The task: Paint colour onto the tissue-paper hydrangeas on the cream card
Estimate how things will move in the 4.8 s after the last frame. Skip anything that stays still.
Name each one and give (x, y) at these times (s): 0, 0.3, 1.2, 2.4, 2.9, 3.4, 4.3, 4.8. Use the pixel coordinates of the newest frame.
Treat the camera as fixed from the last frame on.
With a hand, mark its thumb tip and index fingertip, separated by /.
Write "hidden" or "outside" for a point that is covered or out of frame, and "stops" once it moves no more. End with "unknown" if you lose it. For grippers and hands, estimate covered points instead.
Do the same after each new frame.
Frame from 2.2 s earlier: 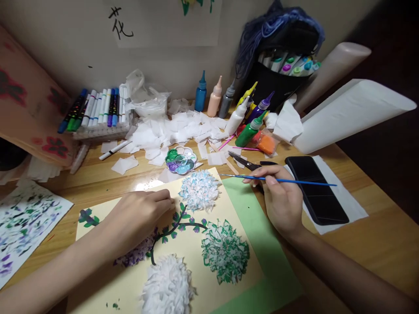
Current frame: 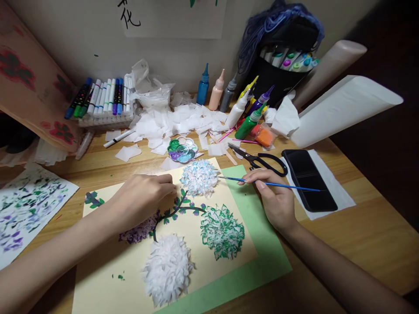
thin blue paintbrush: (270, 184) (271, 184) (269, 202) (251, 151) (270, 186) (269, 181) (217, 144) (264, 165)
left hand: (169, 191)/(174, 195) (167, 191)/(174, 196) (166, 190)/(172, 195) (164, 193)/(166, 202) (165, 190)/(173, 196) (165, 190)/(174, 196) (163, 193)/(168, 201) (166, 192)/(170, 199)
right hand: (256, 180)/(247, 184) (257, 179)/(248, 183) (250, 195)/(241, 197) (234, 151)/(226, 155) (252, 181)/(242, 185) (251, 178)/(242, 182) (202, 149)/(197, 154) (248, 161)/(240, 164)

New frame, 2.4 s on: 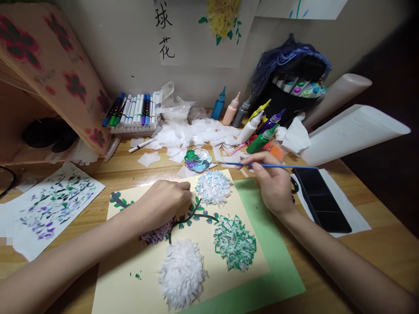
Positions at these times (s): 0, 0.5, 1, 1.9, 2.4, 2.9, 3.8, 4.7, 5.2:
thin blue paintbrush: (267, 166) (285, 200) (283, 195) (235, 157) (279, 179) (270, 188) (282, 194) (275, 191) (275, 186)
left hand: (182, 198)/(182, 207) (183, 195)/(188, 202) (183, 195)/(189, 201) (181, 198)/(183, 206) (183, 197)/(185, 204) (183, 195)/(190, 200) (204, 206)/(208, 195) (194, 193)/(184, 203) (193, 194)/(183, 201)
right hand: (251, 164)/(243, 168) (267, 194)/(257, 197) (266, 191)/(256, 194) (220, 161)/(215, 164) (263, 175)/(256, 177) (262, 184)/(254, 183) (275, 186)/(263, 193) (268, 186)/(258, 195) (269, 181)/(262, 190)

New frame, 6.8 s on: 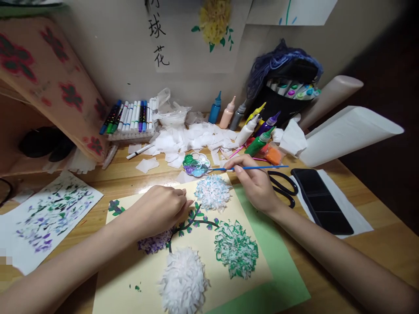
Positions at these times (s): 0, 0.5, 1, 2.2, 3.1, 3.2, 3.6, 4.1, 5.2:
thin blue paintbrush: (248, 168) (233, 161) (265, 166) (282, 196) (293, 190) (282, 177) (232, 159) (231, 163) (282, 204)
right hand: (235, 167)/(227, 169) (218, 163)/(214, 168) (257, 164)/(246, 168) (272, 194)/(262, 201) (285, 185)/(275, 192) (269, 171)/(259, 177) (218, 161)/(213, 168) (218, 163)/(213, 170) (269, 198)/(261, 207)

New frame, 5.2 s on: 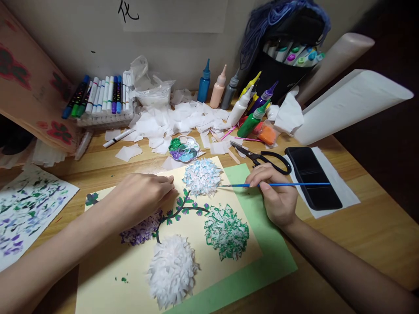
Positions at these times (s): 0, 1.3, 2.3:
thin blue paintbrush: (274, 185) (270, 183) (221, 143)
right hand: (260, 180)/(252, 189) (255, 179)/(247, 186) (203, 147)/(198, 154)

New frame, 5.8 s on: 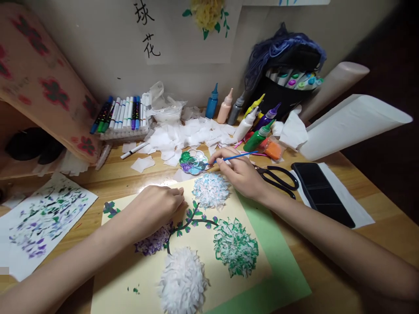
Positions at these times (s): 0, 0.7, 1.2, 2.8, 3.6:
thin blue paintbrush: (234, 157) (236, 160) (284, 191) (280, 190) (293, 184)
left hand: (184, 200)/(174, 213) (181, 201)/(173, 213) (174, 200)/(179, 207) (172, 200)/(177, 206) (172, 198)/(182, 206)
right hand: (218, 159)/(213, 167) (227, 160)/(219, 165) (267, 186)/(263, 190) (262, 185)/(256, 188) (269, 176)/(259, 178)

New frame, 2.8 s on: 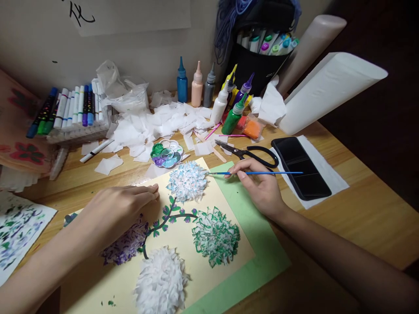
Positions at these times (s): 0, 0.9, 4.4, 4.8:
thin blue paintbrush: (255, 173) (264, 165) (258, 172) (260, 162)
right hand: (237, 170)/(231, 174) (240, 160)/(231, 164) (243, 168)/(237, 177) (242, 157)/(232, 164)

